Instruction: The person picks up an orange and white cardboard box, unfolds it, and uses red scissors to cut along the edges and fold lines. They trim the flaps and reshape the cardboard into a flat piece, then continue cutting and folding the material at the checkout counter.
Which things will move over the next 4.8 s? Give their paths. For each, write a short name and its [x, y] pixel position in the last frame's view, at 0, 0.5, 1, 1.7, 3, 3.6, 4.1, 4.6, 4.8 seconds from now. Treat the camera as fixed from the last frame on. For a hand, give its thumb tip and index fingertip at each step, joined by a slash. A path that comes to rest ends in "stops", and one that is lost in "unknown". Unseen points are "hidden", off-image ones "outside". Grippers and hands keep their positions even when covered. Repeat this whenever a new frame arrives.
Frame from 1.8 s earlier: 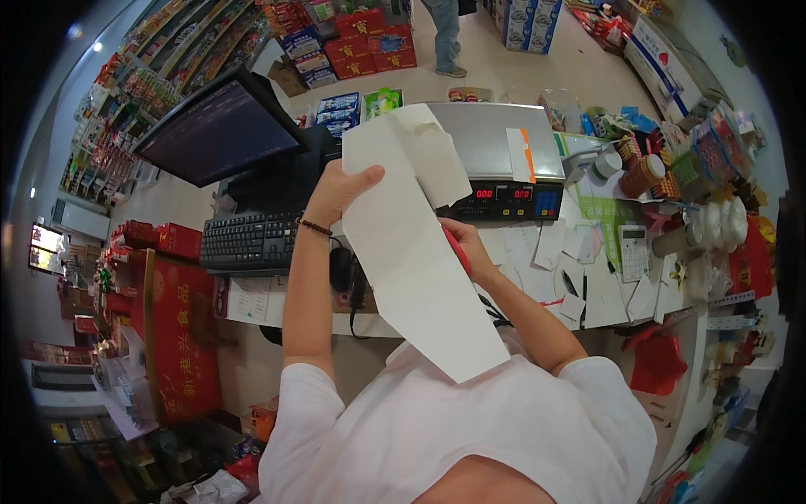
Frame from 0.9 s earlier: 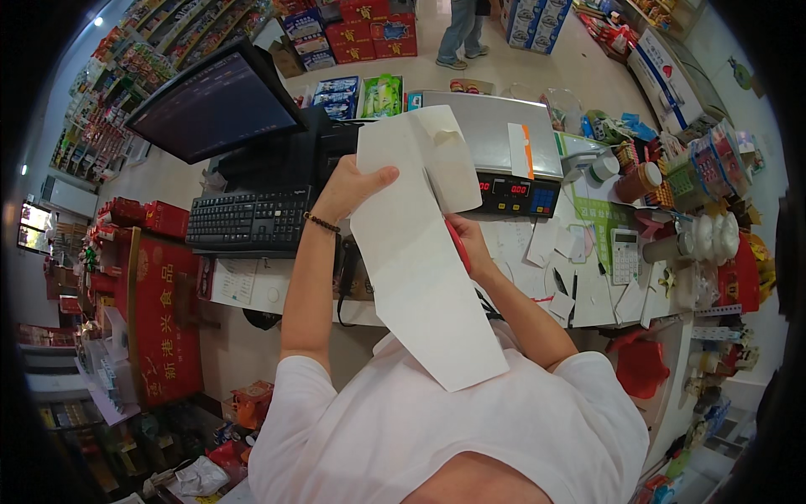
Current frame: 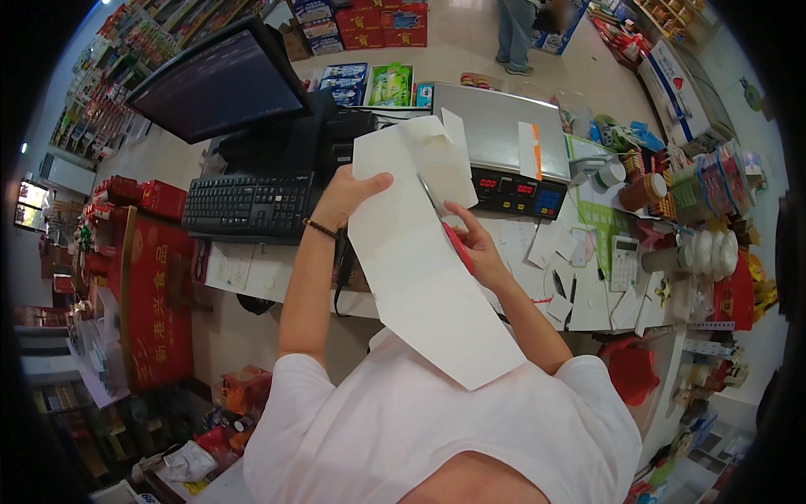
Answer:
white cardboard sheet: [418, 255] [430, 263] [428, 267] [429, 266] [435, 274] [436, 281] [436, 281] [434, 294] [423, 275]
red-handled scissors: [451, 236] [461, 238] [460, 240] [460, 240] [463, 239] [466, 237] [465, 237] [465, 237] [474, 217]
left hand: [392, 178]/[390, 173] [406, 184]/[405, 179] [407, 187]/[407, 182] [414, 192]/[411, 188] [429, 210]/[427, 205] [434, 218]/[434, 212] [436, 220]/[433, 212] [435, 222]/[435, 214] [409, 197]/[407, 191]
right hand: [445, 241]/[445, 209] [446, 240]/[449, 212] [445, 240]/[448, 213] [443, 240]/[448, 212] [447, 232]/[452, 209] [450, 226]/[454, 205] [448, 230]/[453, 208] [451, 222]/[455, 207] [463, 214]/[461, 204]

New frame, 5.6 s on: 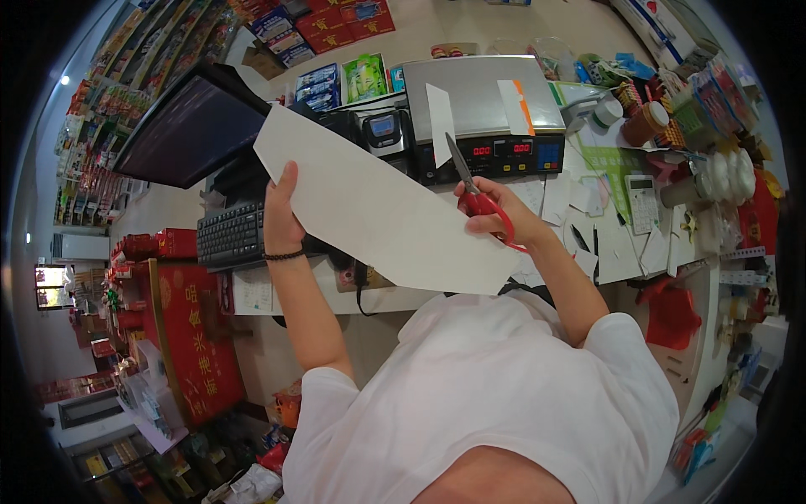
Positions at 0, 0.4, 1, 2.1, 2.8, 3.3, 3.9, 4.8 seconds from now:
white cardboard sheet: [384, 212] [381, 189] [351, 184] [323, 180] stops
red-handled scissors: [476, 197] [486, 182] [455, 211] [458, 264] [460, 265] [462, 265] stops
left hand: [294, 165]/[306, 152] [360, 205]/[361, 187] [336, 197]/[333, 195] [299, 177]/[302, 175] [303, 184]/[301, 180] [307, 185]/[304, 182] stops
right hand: [467, 230]/[459, 196] [476, 212]/[465, 181] [445, 225]/[438, 205] [447, 282]/[431, 256] [447, 286]/[435, 256] [454, 285]/[435, 251] [453, 280]/[437, 252] [450, 275]/[434, 250]

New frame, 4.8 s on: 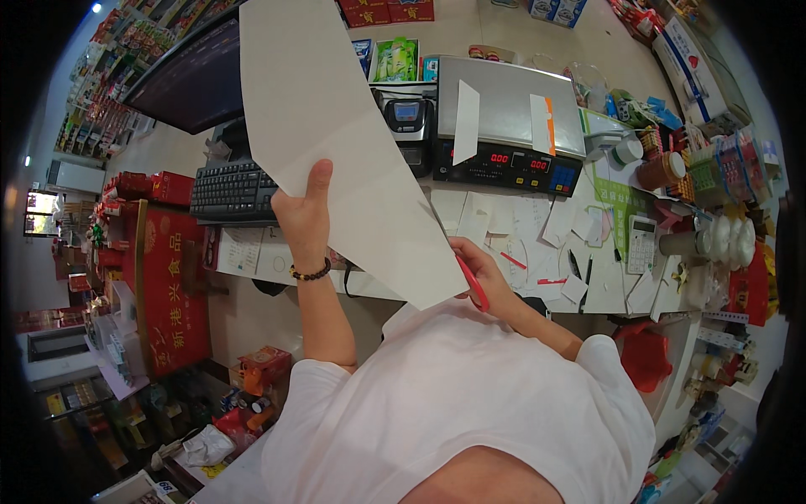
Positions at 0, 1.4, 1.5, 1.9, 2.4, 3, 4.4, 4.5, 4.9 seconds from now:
white cardboard sheet: [344, 154] [339, 154] [339, 154] [346, 157] [345, 159] [341, 156] [351, 155] [351, 154] [364, 158]
left hand: [327, 159]/[317, 154] [325, 162]/[314, 156] [325, 162]/[314, 156] [329, 162]/[318, 157] [330, 164]/[318, 160] [327, 163]/[316, 157] [340, 168]/[327, 158] [342, 168]/[328, 159] [355, 173]/[340, 164]
right hand: [448, 274]/[436, 246] [457, 294]/[438, 249] [456, 294]/[438, 250] [447, 273]/[438, 242] [448, 274]/[437, 247] [450, 281]/[439, 247] [445, 273]/[439, 241] stops

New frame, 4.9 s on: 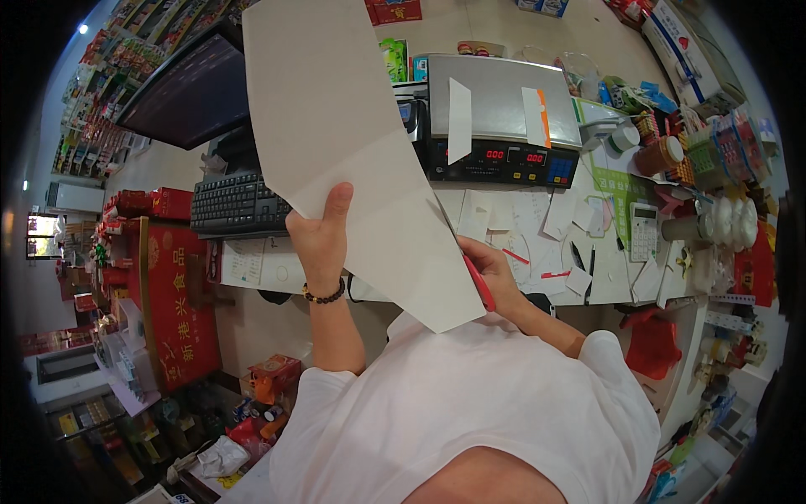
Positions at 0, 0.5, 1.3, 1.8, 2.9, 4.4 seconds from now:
white cardboard sheet: [355, 166] [350, 165] [366, 166] [362, 167] [369, 168] [370, 176]
red-handled scissors: [470, 267] [469, 269] [470, 265] [472, 269] [469, 272] [456, 255]
left hand: [346, 183]/[332, 173] [344, 184]/[330, 172] [356, 187]/[341, 174] [355, 190]/[344, 176] stops
right hand: [448, 271]/[439, 237] [446, 272]/[440, 239] [450, 262]/[443, 230] [448, 265]/[443, 232] [446, 266]/[443, 234] [440, 254]/[433, 226]

